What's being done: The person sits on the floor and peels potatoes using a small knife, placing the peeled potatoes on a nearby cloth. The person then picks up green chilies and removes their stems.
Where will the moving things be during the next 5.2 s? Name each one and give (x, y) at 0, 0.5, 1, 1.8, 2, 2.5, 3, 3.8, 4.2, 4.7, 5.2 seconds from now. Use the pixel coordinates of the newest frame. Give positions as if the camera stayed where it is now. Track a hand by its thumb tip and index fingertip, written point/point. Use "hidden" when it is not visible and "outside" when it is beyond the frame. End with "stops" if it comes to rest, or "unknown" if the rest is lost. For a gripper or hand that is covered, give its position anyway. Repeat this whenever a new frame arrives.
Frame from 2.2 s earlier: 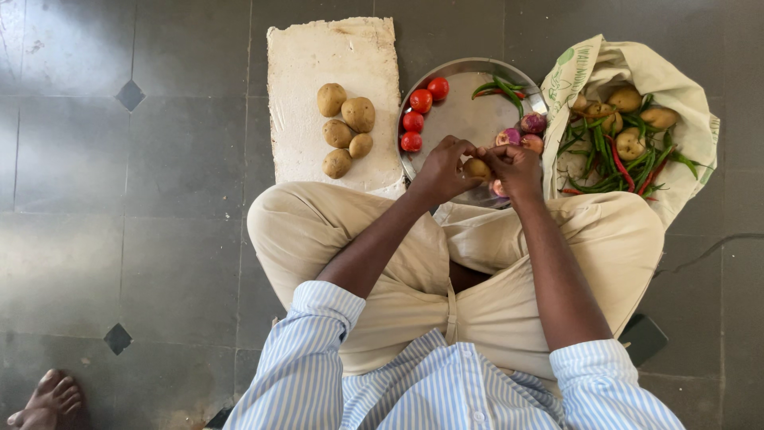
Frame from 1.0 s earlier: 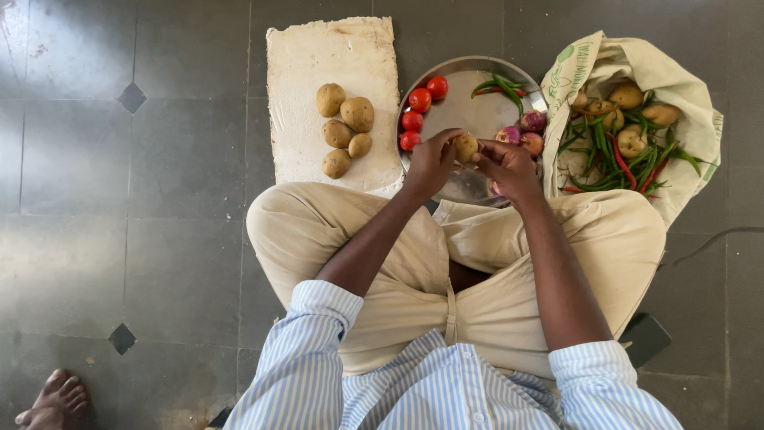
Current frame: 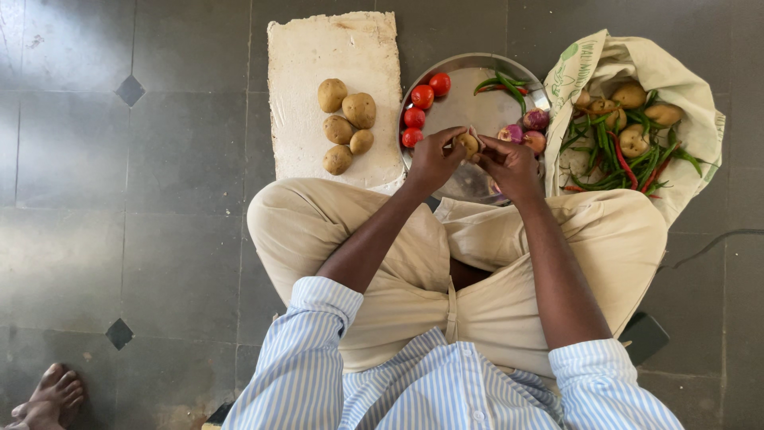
left hand: (463, 147)/(464, 127) (456, 146)/(461, 126) (465, 145)/(463, 126) (457, 148)/(458, 135) (454, 149)/(454, 138) (452, 151)/(449, 141) (450, 149)/(446, 138) (475, 164)/(466, 139) (468, 158)/(459, 134) (469, 147)/(462, 140) (470, 148)/(464, 140)
right hand: (477, 159)/(475, 135) (477, 156)/(475, 134) (477, 158)/(477, 134) (464, 167)/(466, 137) (467, 163)/(467, 136) (469, 159)/(468, 141) (472, 156)/(472, 143) (482, 146)/(475, 150) (479, 149)/(471, 150) stops

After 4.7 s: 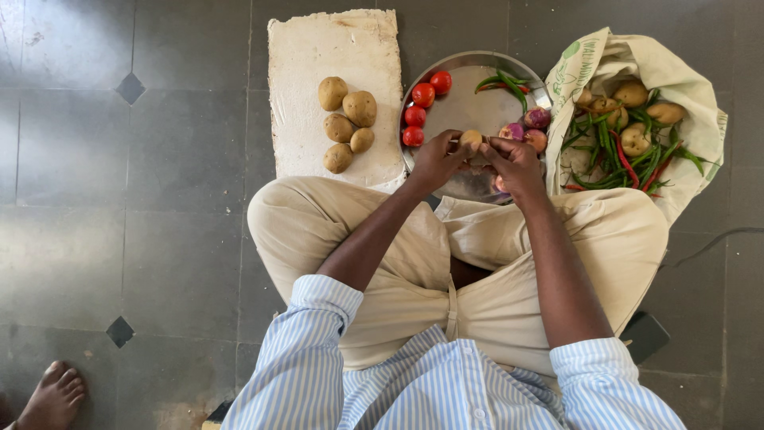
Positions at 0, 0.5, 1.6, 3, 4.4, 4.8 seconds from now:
left hand: (471, 146)/(464, 138) (472, 147)/(466, 138) (468, 157)/(464, 149) (477, 158)/(452, 158) (470, 163)/(462, 139) (472, 163)/(469, 138)
right hand: (483, 147)/(475, 143) (479, 149)/(473, 146) (477, 163)/(476, 156) (478, 156)/(469, 140) stops

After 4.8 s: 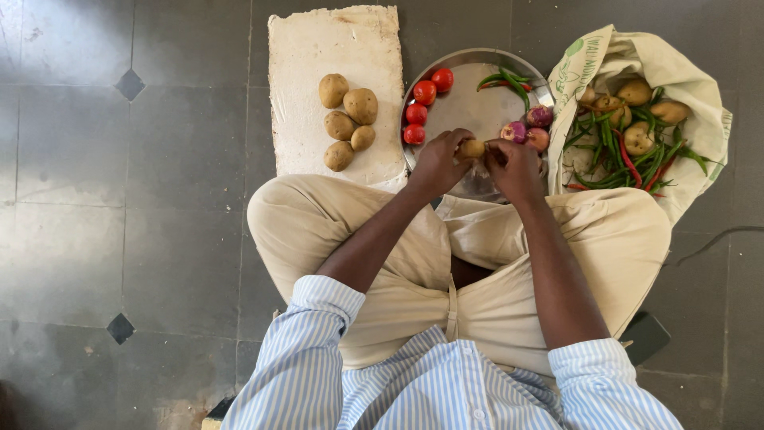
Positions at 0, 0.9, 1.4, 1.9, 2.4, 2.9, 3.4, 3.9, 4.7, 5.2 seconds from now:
left hand: (473, 162)/(470, 137) (469, 150)/(462, 136) (466, 154)/(462, 133) (458, 153)/(458, 139) (465, 146)/(457, 139) (472, 147)/(458, 155) (467, 145)/(459, 161) (467, 152)/(453, 154) (469, 144)/(461, 157) (467, 136)/(462, 161)
right hand: (485, 156)/(483, 149) (469, 155)/(477, 128) (470, 156)/(478, 129) (471, 159)/(477, 130) (467, 164)/(467, 140) (464, 167)/(466, 142) (472, 157)/(470, 144) (479, 163)/(472, 135) (477, 152)/(475, 143) (479, 152)/(476, 135)

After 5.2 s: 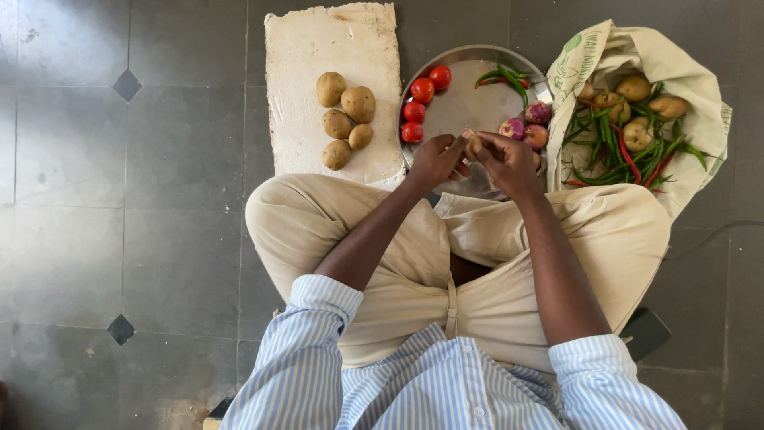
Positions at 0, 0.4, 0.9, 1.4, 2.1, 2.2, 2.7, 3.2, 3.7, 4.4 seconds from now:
small brown potato: (473, 148) (461, 167) (470, 163) (466, 156) (444, 143) (440, 143) (400, 148) (365, 151) (360, 149) (370, 151)
left hand: (467, 134)/(462, 159) (469, 143)/(461, 152) (467, 152)/(461, 148) (463, 143)/(458, 147) (447, 157)/(444, 133) (453, 151)/(434, 141) (445, 131)/(414, 150) (337, 154)/(327, 157) (336, 156)/(335, 152) (456, 175)/(449, 179)
right hand: (479, 150)/(476, 133) (478, 148)/(475, 140) (464, 167)/(463, 140) (467, 164)/(468, 145) (470, 157)/(472, 153) (467, 161)/(468, 151) (439, 156)/(438, 157) (369, 150)/(372, 170) (366, 158)/(370, 173) (600, 109)/(607, 117)

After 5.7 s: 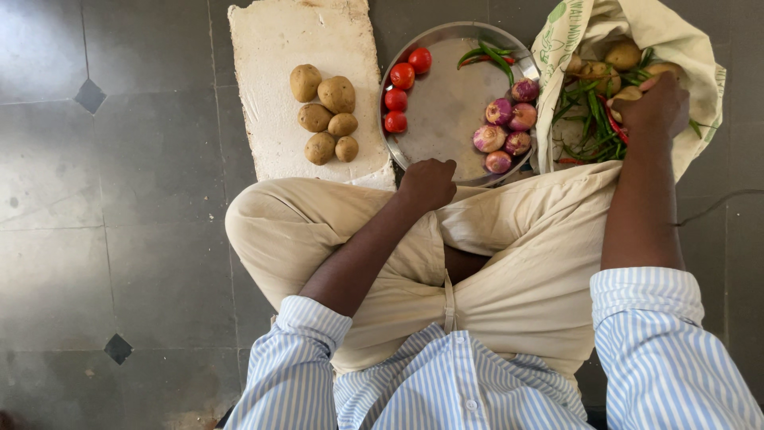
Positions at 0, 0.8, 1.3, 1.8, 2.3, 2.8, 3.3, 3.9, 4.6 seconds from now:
green chili: hidden hidden hidden (448, 154) (430, 146) (433, 148) (435, 141) (443, 143) (454, 146)
left hand: (449, 183)/(444, 176) (450, 185)/(444, 176) (468, 178)/(456, 174) (442, 134)/(458, 148) (422, 123)/(446, 116) (426, 128)/(444, 115) (430, 125)/(449, 123) (429, 126)/(441, 114) (451, 136)/(453, 135)
right hand: (609, 106)/(644, 96) (585, 120)/(602, 117) (587, 115)/(606, 114) (498, 129)/(493, 134) (451, 165)/(438, 142) (450, 163)/(438, 139) (454, 159)/(442, 137) (448, 161)/(439, 143) (465, 152)/(461, 138)

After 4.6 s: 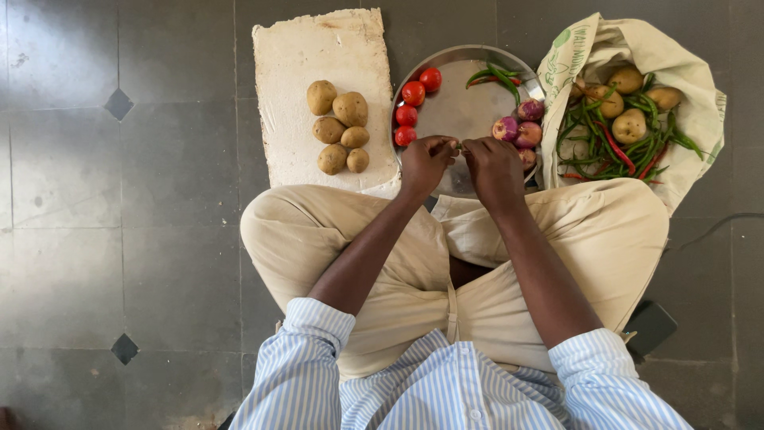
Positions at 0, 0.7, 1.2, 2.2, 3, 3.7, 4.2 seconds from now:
green chili: (457, 150) (459, 149) (478, 124) (475, 136) (454, 123) (474, 70) (470, 74)
left hand: (455, 142)/(457, 140) (447, 138)/(445, 134) (451, 144)/(460, 141) (455, 154)/(461, 140) (440, 137)/(436, 135) (450, 158)/(435, 134) (452, 166)/(437, 146)
right hand: (468, 155)/(465, 143) (468, 160)/(469, 147) (467, 156)/(455, 133) (496, 141)/(489, 130) (511, 132)/(509, 137) (495, 75)/(503, 72) (585, 67)/(588, 67)

